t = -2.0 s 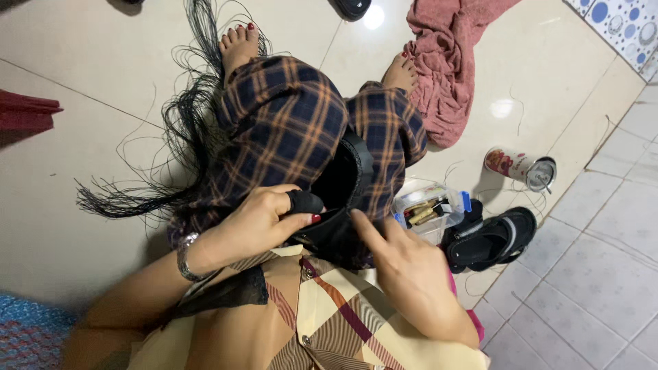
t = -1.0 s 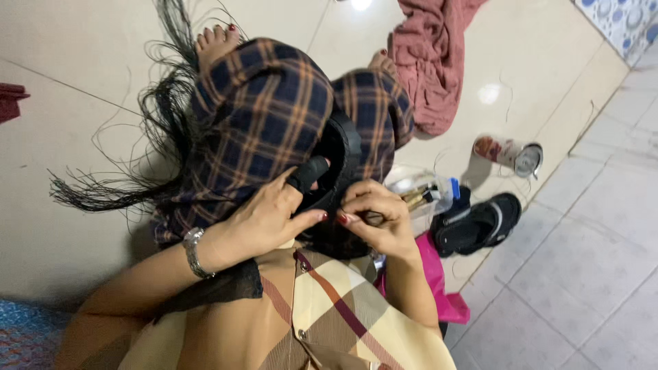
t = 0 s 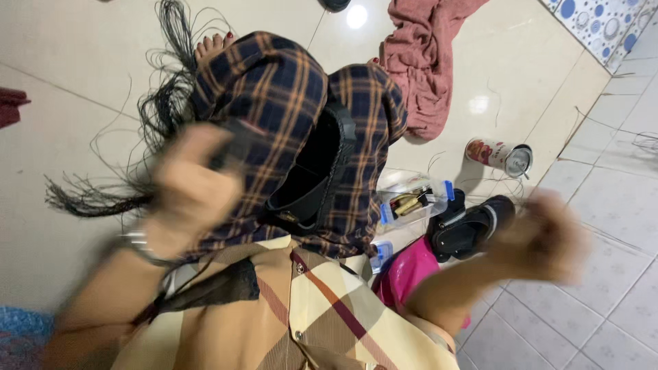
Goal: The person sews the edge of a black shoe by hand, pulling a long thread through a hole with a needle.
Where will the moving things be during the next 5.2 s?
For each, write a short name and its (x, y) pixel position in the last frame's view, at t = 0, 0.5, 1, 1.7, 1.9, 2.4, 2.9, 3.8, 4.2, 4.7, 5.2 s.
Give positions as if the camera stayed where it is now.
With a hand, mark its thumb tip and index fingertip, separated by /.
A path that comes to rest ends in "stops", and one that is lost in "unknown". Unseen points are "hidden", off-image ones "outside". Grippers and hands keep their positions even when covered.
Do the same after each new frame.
wooden-handled sewing awl: (392, 201) (384, 198) (421, 224) (376, 212) (363, 203) (359, 201) (417, 209) (327, 131) (328, 140) stops
left hand: (216, 150)/(223, 134) (298, 185)/(284, 186) (338, 177)/(304, 168) (287, 203)/(247, 207) (321, 181)/(300, 199) (335, 146)/(323, 189) (126, 145)/(102, 114) (345, 60)/(321, 14) (339, 60)/(314, 17) (342, 67)/(317, 24) (330, 79)/(330, 29)
right hand: (542, 209)/(523, 197) (383, 209)/(380, 174) (398, 224)/(389, 229) (359, 204)/(364, 181) (336, 194)/(338, 194) (336, 183)/(338, 189) (405, 210)/(410, 198) (313, 113)/(326, 95) (322, 120)/(328, 118) (322, 122)/(329, 121) (318, 122)/(323, 123)

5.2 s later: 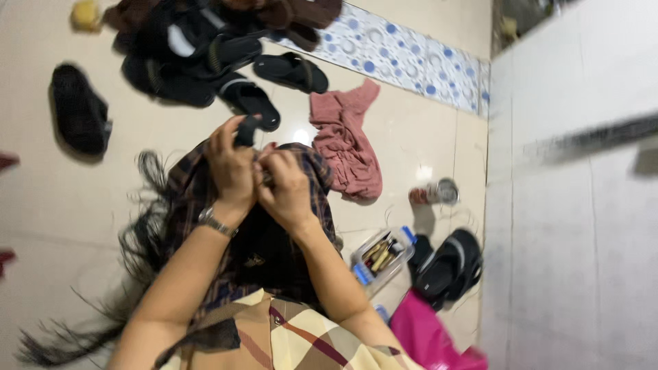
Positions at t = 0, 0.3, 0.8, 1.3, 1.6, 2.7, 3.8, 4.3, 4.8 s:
wooden-handled sewing awl: (265, 178) (271, 178) (272, 179) (272, 179) (276, 177) (276, 181) (275, 188) (278, 183) (302, 185)
left hand: (263, 145)/(251, 114) (263, 146)/(258, 127) (276, 140)/(257, 127) (268, 145)/(254, 118) (269, 142)/(255, 119) (273, 143)/(252, 122) (265, 148)/(257, 131) (267, 146)/(257, 127) (284, 159)/(270, 138)
right hand: (258, 168)/(262, 168) (258, 166)/(261, 167) (258, 165)/(261, 160) (260, 167)/(265, 162) (263, 167)/(267, 164) (257, 169)/(264, 161) (261, 173)/(262, 163) (262, 173)/(266, 160) (281, 185)/(277, 160)

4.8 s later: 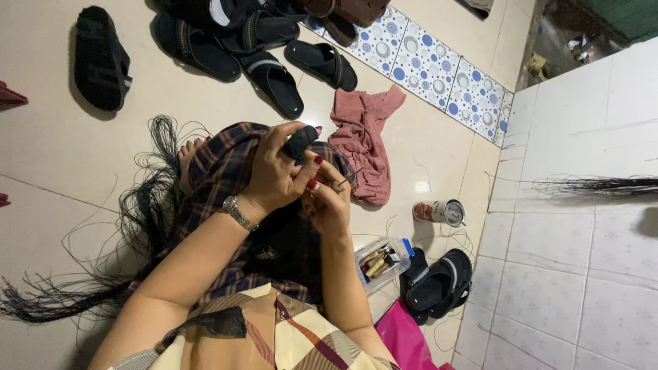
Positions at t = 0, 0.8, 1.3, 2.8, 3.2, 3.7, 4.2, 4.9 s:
black sandal with stitched edge: (282, 238) (282, 238) (282, 238) (282, 238) (282, 238) (282, 238) (294, 203) (299, 203)
wooden-handled sewing awl: (331, 187) (337, 186) (335, 186) (336, 187) (359, 182) (313, 212) (308, 210) (311, 215)
left hand: (322, 159)/(312, 135) (318, 164)/(312, 138) (318, 164)/(311, 140) (317, 165)/(311, 141) (314, 170)/(299, 141) (284, 227)/(268, 229) (299, 229)/(270, 238) (295, 239)/(280, 241)
right hand: (311, 183)/(310, 157) (313, 185)/(307, 169) (314, 182)/(307, 167) (312, 186)/(308, 164) (340, 171)/(340, 166) (334, 228)/(315, 209) (331, 222)/(305, 206) (325, 232)/(312, 212)

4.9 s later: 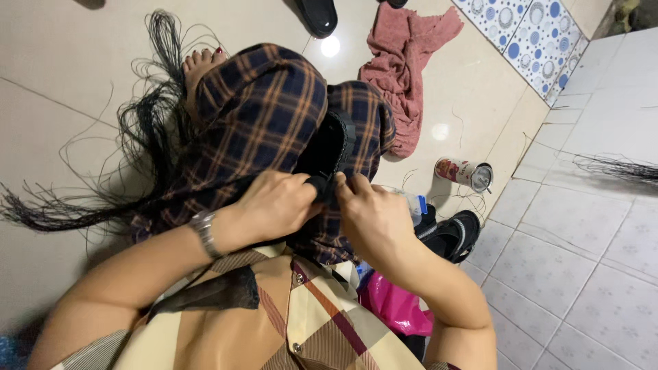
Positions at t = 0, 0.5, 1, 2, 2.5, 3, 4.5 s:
wooden-handled sewing awl: (338, 181) (328, 185) (361, 216) (386, 202) (537, 244) (370, 209) (340, 183)
long black sewing thread: hidden (310, 185) (314, 191) (314, 180) (296, 194) (312, 181) hidden
left hand: (316, 204)/(298, 203) (295, 190)/(299, 196) (299, 179)/(282, 194) (297, 178)/(295, 174) (234, 129)/(223, 119) (291, 189)/(275, 189) (327, 205)/(304, 205)
right hand: (353, 204)/(340, 176) (343, 210)/(338, 191) (381, 227)/(373, 209) (372, 189)/(369, 192) (526, 235)/(533, 221) (357, 207)/(361, 184) (367, 216)/(343, 178)

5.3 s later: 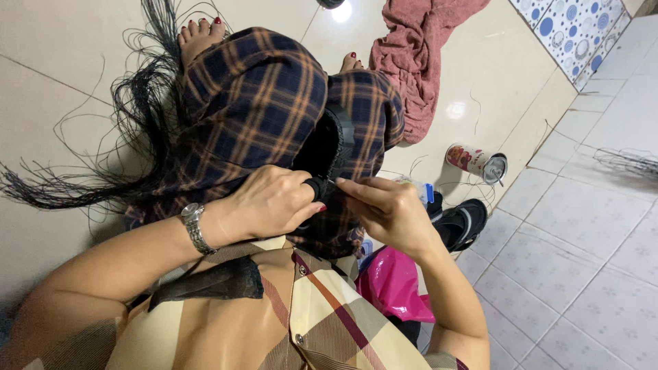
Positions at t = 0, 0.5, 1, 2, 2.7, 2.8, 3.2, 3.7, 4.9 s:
black sandal with stitched edge: (323, 160) (328, 173) (324, 172) (324, 179) (324, 179) (324, 179) (324, 179) (295, 160) (246, 147)
wooden-handled sewing awl: (335, 182) (337, 185) (331, 190) (333, 215) (353, 215) (367, 202) (370, 195) (311, 202) hidden
left hand: (322, 207)/(299, 201) (309, 214)/(317, 206) (317, 211)/(296, 190) (295, 188)/(290, 182) (281, 189)/(268, 195) (297, 207)/(254, 205) (340, 137)/(352, 150) (285, 213)/(252, 221) unknown
right hand: (352, 201)/(338, 185) (342, 208)/(344, 191) (350, 222)/(341, 195) (365, 207)/(367, 206) (337, 199)/(343, 199) (348, 186)/(351, 195) (344, 176)/(345, 183) (321, 180)/(353, 149) (371, 181)/(371, 170)

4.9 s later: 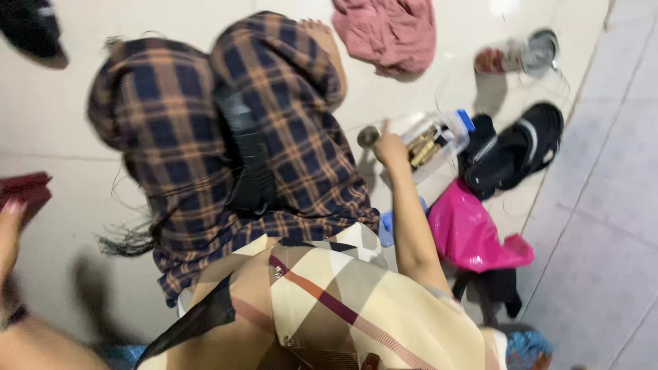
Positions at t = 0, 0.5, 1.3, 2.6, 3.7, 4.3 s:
black sandal with stitched edge: (245, 152) (284, 152) (296, 159) (264, 158) stops
wooden-handled sewing awl: hidden (262, 171) (268, 161) (259, 183) (312, 209) (315, 205)
long black sewing thread: hidden hidden (226, 183) (246, 180) (270, 206) (278, 205)
right hand: (381, 137)/(380, 124) (293, 189)/(260, 167) (298, 196)/(268, 158) (282, 205)/(260, 185) (295, 217)/(286, 193) (289, 220)/(298, 218)

